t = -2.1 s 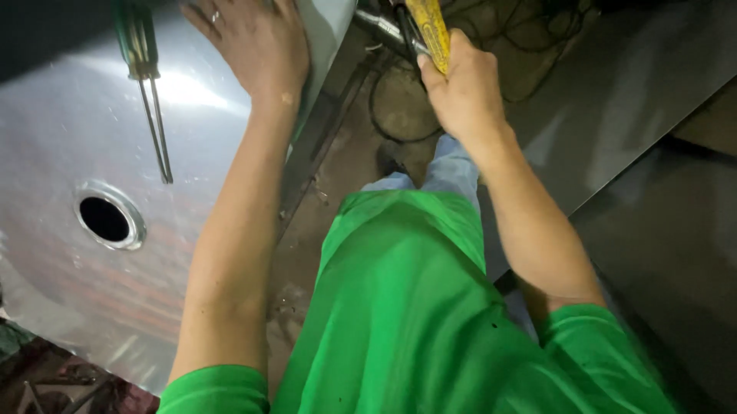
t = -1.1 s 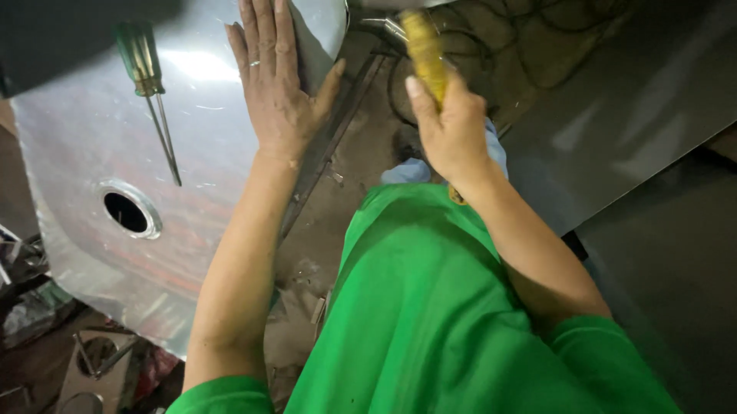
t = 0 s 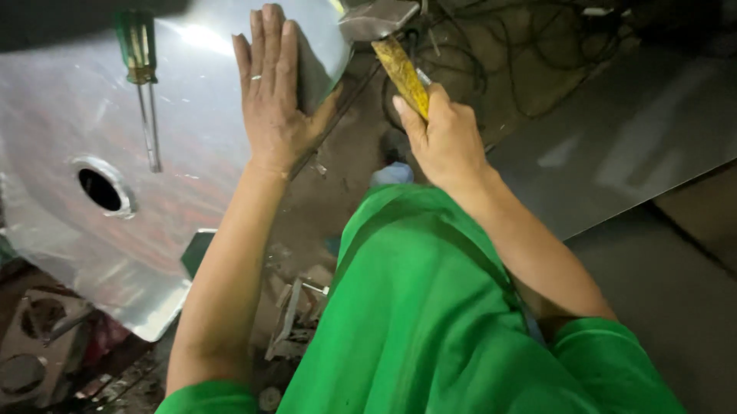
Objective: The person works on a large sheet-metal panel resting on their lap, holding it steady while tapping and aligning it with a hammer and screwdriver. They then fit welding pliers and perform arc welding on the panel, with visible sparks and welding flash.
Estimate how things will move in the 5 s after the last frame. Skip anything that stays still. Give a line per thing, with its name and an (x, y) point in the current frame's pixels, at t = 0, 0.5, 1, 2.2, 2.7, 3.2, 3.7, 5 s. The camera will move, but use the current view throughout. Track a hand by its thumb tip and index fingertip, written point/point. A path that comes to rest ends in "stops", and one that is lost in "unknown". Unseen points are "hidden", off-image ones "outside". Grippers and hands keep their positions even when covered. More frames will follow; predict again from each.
yellow-handled hammer: (419, 98) (432, 89) (430, 83) (398, 97) (400, 114) (467, 116) (407, 114) (269, 172)
left hand: (330, 86)/(282, 23) (339, 80)/(297, 21) (336, 73)/(299, 21) unknown
right hand: (399, 101)/(419, 99) (410, 94)/(427, 96) (403, 87)/(414, 105) (396, 83)/(395, 113) (376, 103)/(382, 128) (412, 103)/(410, 127) (376, 118)/(383, 138) (423, 37)/(423, 41)

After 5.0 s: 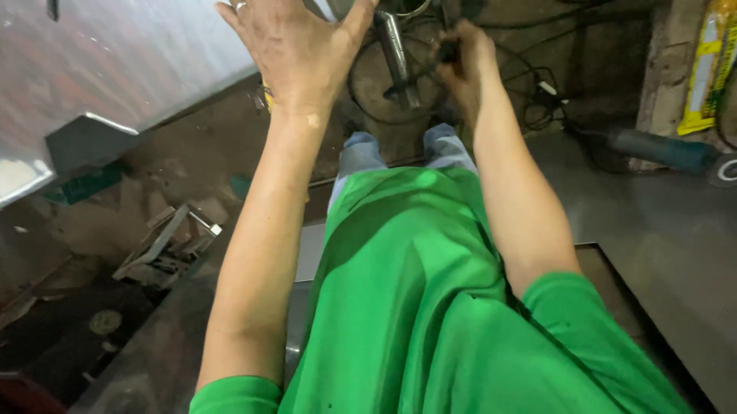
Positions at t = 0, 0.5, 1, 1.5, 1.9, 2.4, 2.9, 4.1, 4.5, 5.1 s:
yellow-handled hammer: (267, 94) (267, 94) (267, 94) (267, 94) (267, 94) (267, 94) (267, 94) (267, 94) (267, 94) (245, 80)
black welding electrode holder: (449, 52) (526, 141) (479, 142) (437, 129) (434, 126) (433, 128) (439, 129) (487, 143) (489, 81) (408, 54)
right hand: (453, 27)/(449, 30) (491, 185)/(491, 175) (457, 189)/(462, 181) (432, 172)/(445, 167) (429, 169)/(444, 159) (428, 171)/(447, 165) (432, 170)/(450, 164) (477, 186)/(486, 175) (508, 62)/(489, 81) (416, 34)/(415, 38)

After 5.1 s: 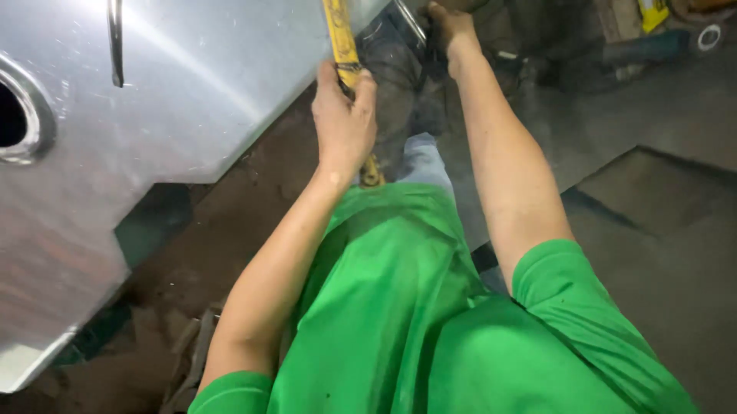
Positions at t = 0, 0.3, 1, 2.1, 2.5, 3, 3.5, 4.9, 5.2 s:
yellow-handled hammer: (346, 58) (359, 53) (402, 27) outside outside (412, 37) (392, 44) (424, 34) (413, 21)
black welding electrode holder: (433, 34) hidden hidden (390, 6) stops
left hand: (371, 76)/(358, 79) (359, 96)/(337, 76) outside outside outside outside (338, 1)/outside (319, 2)/outside (306, 5)/outside
right hand: (437, 9)/(434, 17) (371, 23)/outside (388, 8)/(394, 23) outside/(410, 20) outside/(411, 3) (398, 13)/(390, 25) (401, 19)/(383, 49) (410, 12)/(398, 31) (393, 10)/(395, 18)

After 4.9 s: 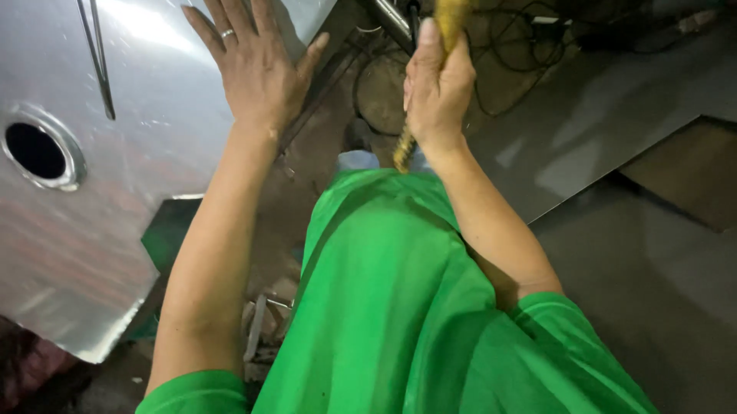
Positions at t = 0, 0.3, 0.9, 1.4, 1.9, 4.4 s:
yellow-handled hammer: (443, 40) (429, 30) (332, 10) (208, 48) (104, 79) (104, 79)
green-handled screwdriver: (87, 21) (87, 21) hidden hidden hidden (101, 72)
left hand: (326, 38)/outside (314, 42)/outside (249, 130)/(249, 136) unknown
right hand: (419, 31)/(410, 49) (400, 33)/(406, 36) (302, 25)/outside unknown

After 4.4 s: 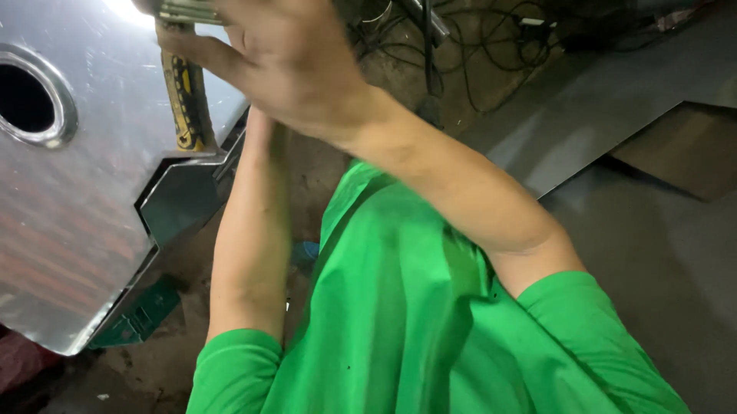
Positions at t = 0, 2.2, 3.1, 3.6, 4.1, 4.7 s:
green-handled screwdriver: (196, 12) outside outside outside outside outside
black welding electrode holder: (428, 29) outside (438, 69) (429, 69) stops
left hand: (270, 51)/(280, 30) outside/(272, 7) outside/(286, 15) outside/(287, 17) stops

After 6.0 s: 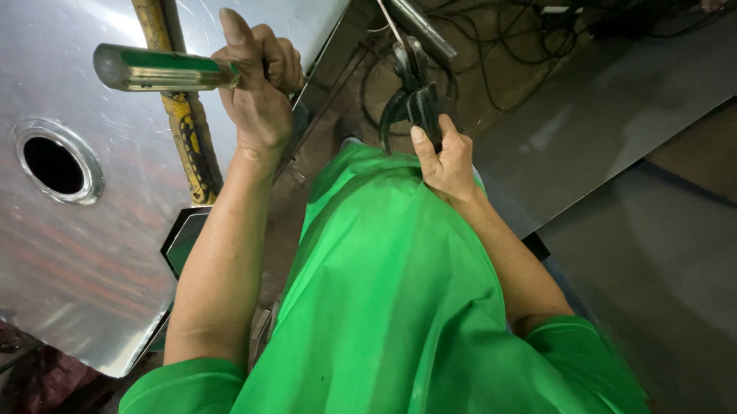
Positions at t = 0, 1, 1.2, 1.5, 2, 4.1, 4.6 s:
yellow-handled hammer: (174, 94) (174, 94) (174, 94) (174, 94) (174, 94) hidden (344, 177)
green-handled screwdriver: (226, 75) (210, 68) (216, 74) (225, 78) (214, 81) (345, 135) (239, 54)
black welding electrode holder: (419, 97) (421, 92) (420, 90) (420, 97) (418, 93) hidden (365, 78)
left hand: (220, 31)/(264, 87) (220, 18)/(261, 74) (225, 31)/(262, 81) (225, 35)/(262, 90) (244, 39)/(263, 75) (351, 104)/(343, 106) (267, 44)/(286, 73)

